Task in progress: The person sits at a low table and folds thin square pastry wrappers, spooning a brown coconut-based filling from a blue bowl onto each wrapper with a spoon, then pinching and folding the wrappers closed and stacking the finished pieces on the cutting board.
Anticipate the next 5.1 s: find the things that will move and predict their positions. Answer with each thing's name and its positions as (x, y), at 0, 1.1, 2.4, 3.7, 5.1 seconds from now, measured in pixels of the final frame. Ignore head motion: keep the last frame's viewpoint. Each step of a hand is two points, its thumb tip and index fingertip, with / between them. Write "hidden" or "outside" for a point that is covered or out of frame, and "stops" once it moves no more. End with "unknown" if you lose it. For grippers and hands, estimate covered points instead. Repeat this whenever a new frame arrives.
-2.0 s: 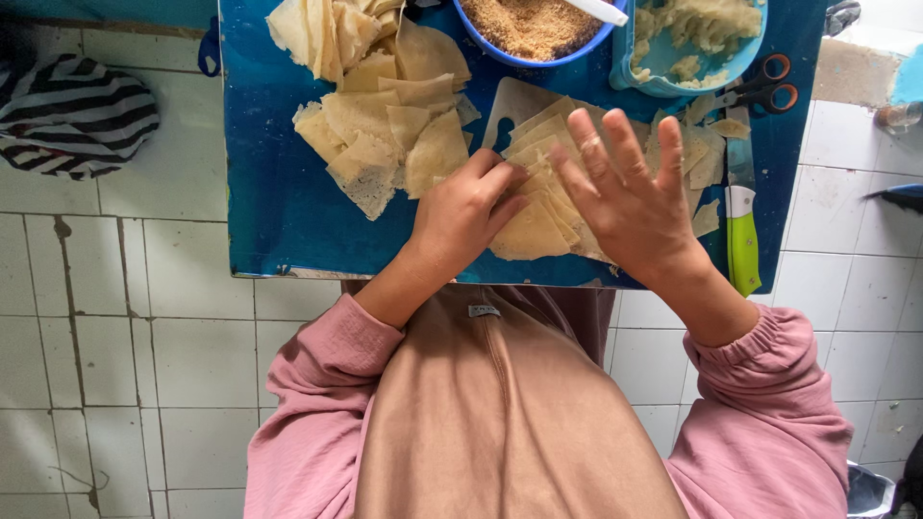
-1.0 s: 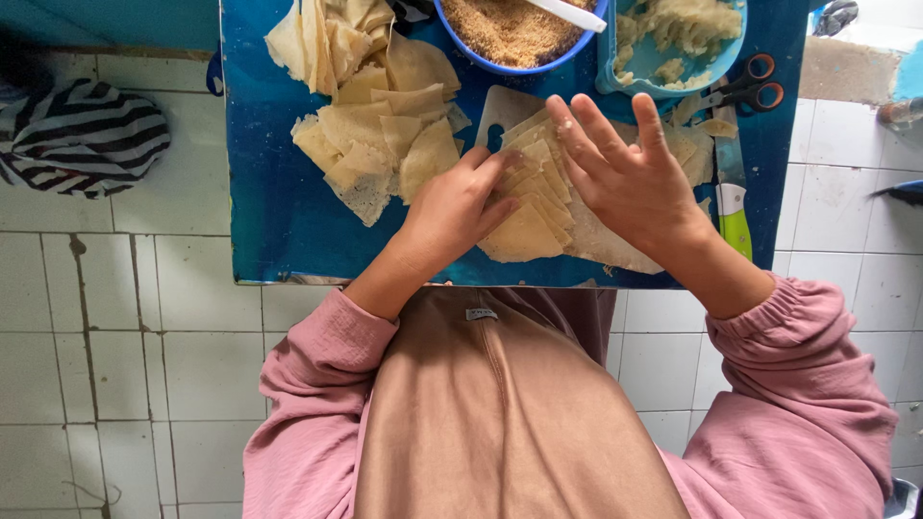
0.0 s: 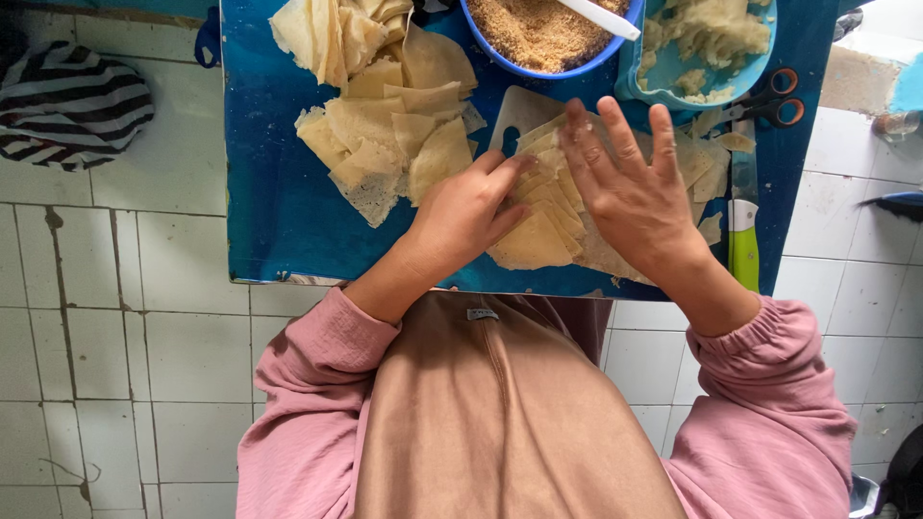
thin pastry wrapper: (532, 242) (532, 242) (532, 242) (522, 235) (616, 232)
left hand: (527, 209)/(533, 162) (524, 209)/(531, 163) (525, 201)/(528, 150) (507, 211)/(504, 181) (584, 234)/(577, 217)
right hand: (597, 166)/(572, 131) (669, 129)/(672, 52) (581, 180)/(540, 156) (554, 232)/(557, 230) (672, 196)/(690, 175)

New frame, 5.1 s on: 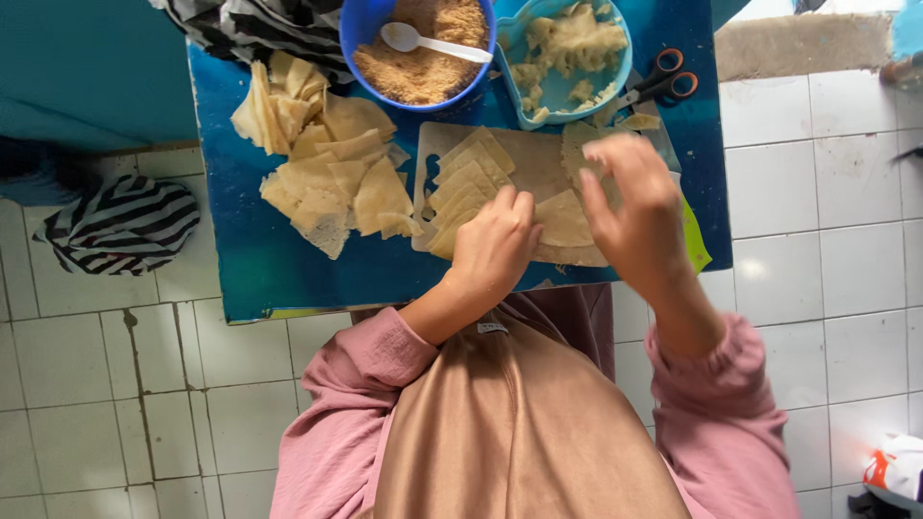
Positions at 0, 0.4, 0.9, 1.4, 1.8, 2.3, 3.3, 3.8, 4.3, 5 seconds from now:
white plastic spoon: (433, 45) (421, 20) (395, 13) (429, 12) (595, 147) (582, 254) (429, 60) stops
left hand: (537, 231)/(524, 215) (549, 209)/(547, 196) (551, 229)/(556, 201) (551, 218)/(557, 196) (529, 226)/(536, 205) (534, 233)/(538, 207) (549, 235)/(551, 221) (541, 241)/(538, 235) (538, 244)/(552, 227) (542, 235)/(539, 227)
right hand: (587, 173)/(592, 150) (461, 14)/outside outside/(419, 2) outside (667, 142)/(640, 137) (606, 288)/(600, 274) (565, 144)/(580, 140) (585, 239)/(592, 232) (566, 244)/(571, 230) (561, 236)/(570, 232)

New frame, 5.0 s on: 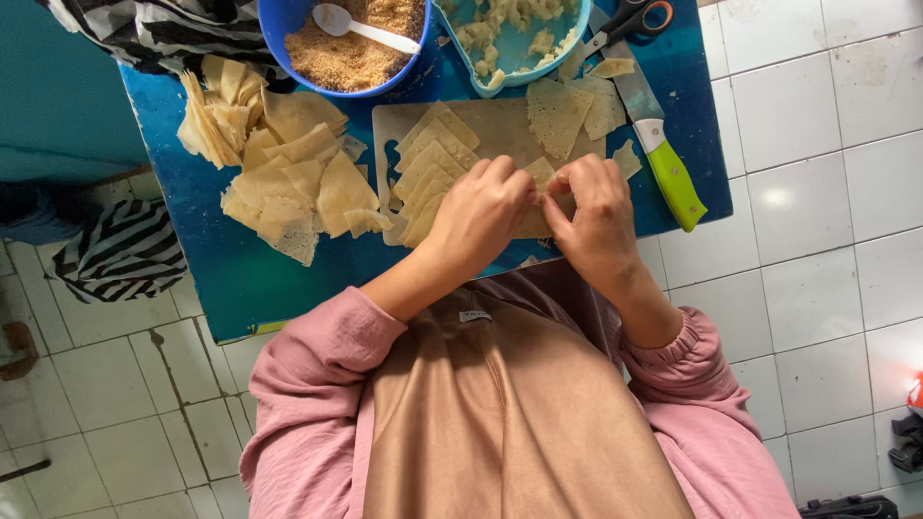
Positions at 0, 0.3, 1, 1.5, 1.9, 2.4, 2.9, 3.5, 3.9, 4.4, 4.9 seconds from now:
white plastic spoon: (363, 30) (363, 30) (363, 30) (363, 30) (363, 30) (363, 30) (363, 30) (363, 30) (363, 30) outside outside
thin pastry wrapper: (539, 180) (538, 179) (531, 197) (541, 210) (538, 204) (538, 171) hidden hidden hidden hidden hidden
thin pastry wrapper: (423, 225) (423, 225) (423, 225) (423, 225) (423, 225) (423, 225) (423, 225) (462, 214) (540, 202) stops
left hand: (526, 200)/(521, 192) (527, 201)/(519, 191) (524, 213)/(521, 194) (509, 229)/(519, 201) (509, 219)/(523, 172) (441, 168)/(444, 110) (433, 140)/(424, 136) (430, 183)/(422, 179) (475, 206)/(465, 204) (524, 204)/(522, 197) (529, 209)/(527, 202)
right hand: (547, 199)/(556, 193) (543, 203)/(546, 193) (536, 210)/(541, 198) (547, 220)/(551, 210) (547, 211)/(545, 193) (544, 180)/(544, 148) outside (536, 223)/(530, 217) (588, 186)/(568, 146) (374, 2)/outside outside

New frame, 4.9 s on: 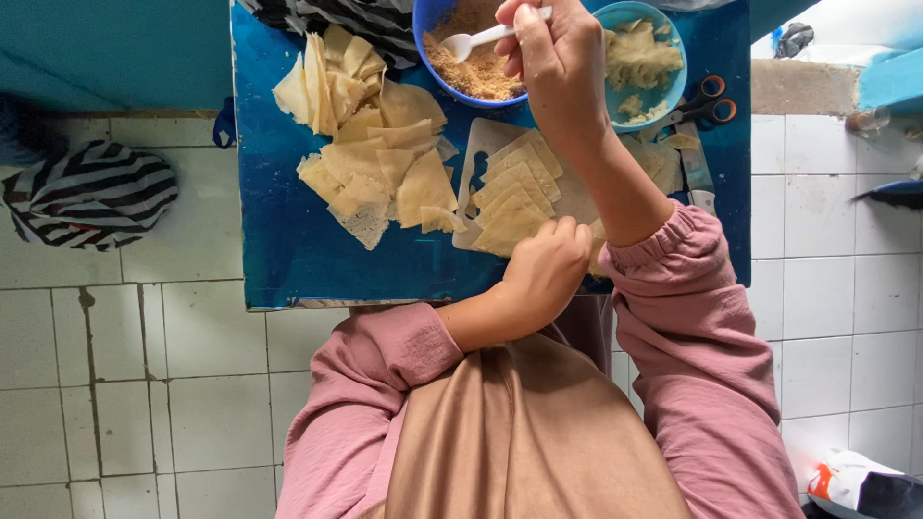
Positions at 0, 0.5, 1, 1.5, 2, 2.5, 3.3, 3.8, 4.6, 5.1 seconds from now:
white plastic spoon: (490, 35) (588, 76) (635, 269) (631, 278) (641, 188) (525, 51) stops
left hand: (571, 252)/(572, 246) (569, 243)/(564, 237) (556, 255)/(565, 227) (565, 260)/(573, 221) (576, 256)/(582, 225) (580, 261)/(579, 250) (564, 266)/(575, 231) (570, 268)/(576, 248) (568, 256)/(567, 248) (568, 251)/(561, 241)
right hand: (531, 8)/(507, 18) (669, 73)/(638, 70) (690, 292)/(666, 275) (662, 321)/(652, 305) (710, 202)/(683, 199) (609, 168)/(616, 168) (589, 252)/(599, 233) (585, 266)/(595, 249) (584, 259)/(589, 252) (580, 252)/(586, 245)

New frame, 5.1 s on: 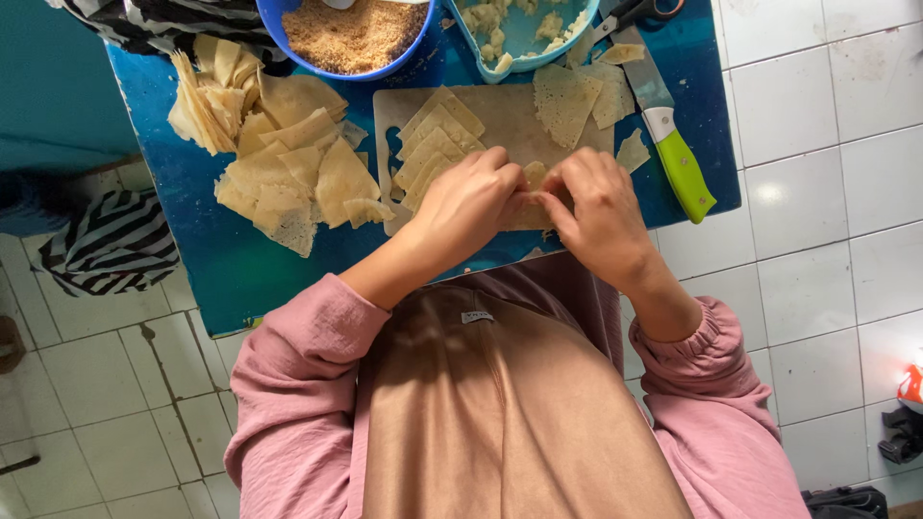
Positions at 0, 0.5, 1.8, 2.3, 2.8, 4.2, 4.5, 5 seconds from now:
white plastic spoon: outside outside outside outside outside outside outside (559, 83)
thin pastry wrapper: (534, 189) (532, 182) (537, 158) (547, 89) hidden hidden hidden hidden
left hand: (527, 199)/(516, 190) (515, 210)/(527, 186) (500, 179)/(519, 123) (438, 123)/(433, 82) (421, 122)/(411, 120) (523, 182)/(523, 174) (535, 182)/(533, 169) (519, 183)/(513, 177)
right hand: (541, 197)/(547, 187) (542, 203)/(540, 185) (552, 173)/(551, 155) (566, 96)/(570, 87) (514, 35)/(508, 28) outside outside (662, 69)/(621, 66)

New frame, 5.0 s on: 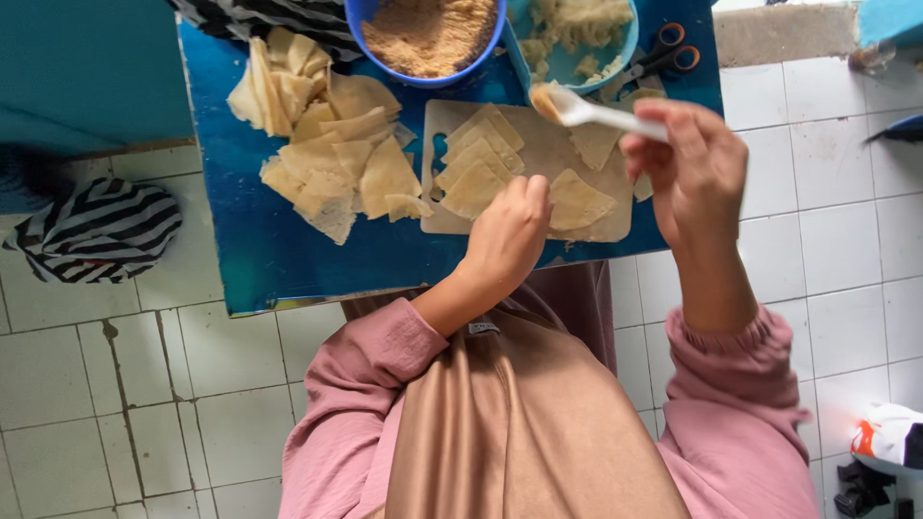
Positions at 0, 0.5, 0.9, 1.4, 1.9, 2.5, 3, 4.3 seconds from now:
white plastic spoon: (606, 115) (614, 216) (608, 213) (547, 58) (438, 33) stops
thin pastry wrapper: (575, 202) (575, 202) (570, 192) (579, 194) (574, 193) (562, 198) (565, 195) (560, 186)
left hand: (541, 205)/(537, 199) (533, 190)/(538, 167) (549, 197)/(545, 163) (555, 207)/(559, 191) (564, 211)/(554, 204) (552, 216)/(552, 192) (554, 231)/(551, 212) (550, 197)/(536, 190)
right hand: (683, 116)/(646, 112) (660, 239)/(641, 222) (659, 234)/(639, 219) (626, 55)/(591, 58) (593, 167)/(607, 166) (581, 203)/(580, 188) (581, 224)/(577, 208) (568, 201)/(564, 192)

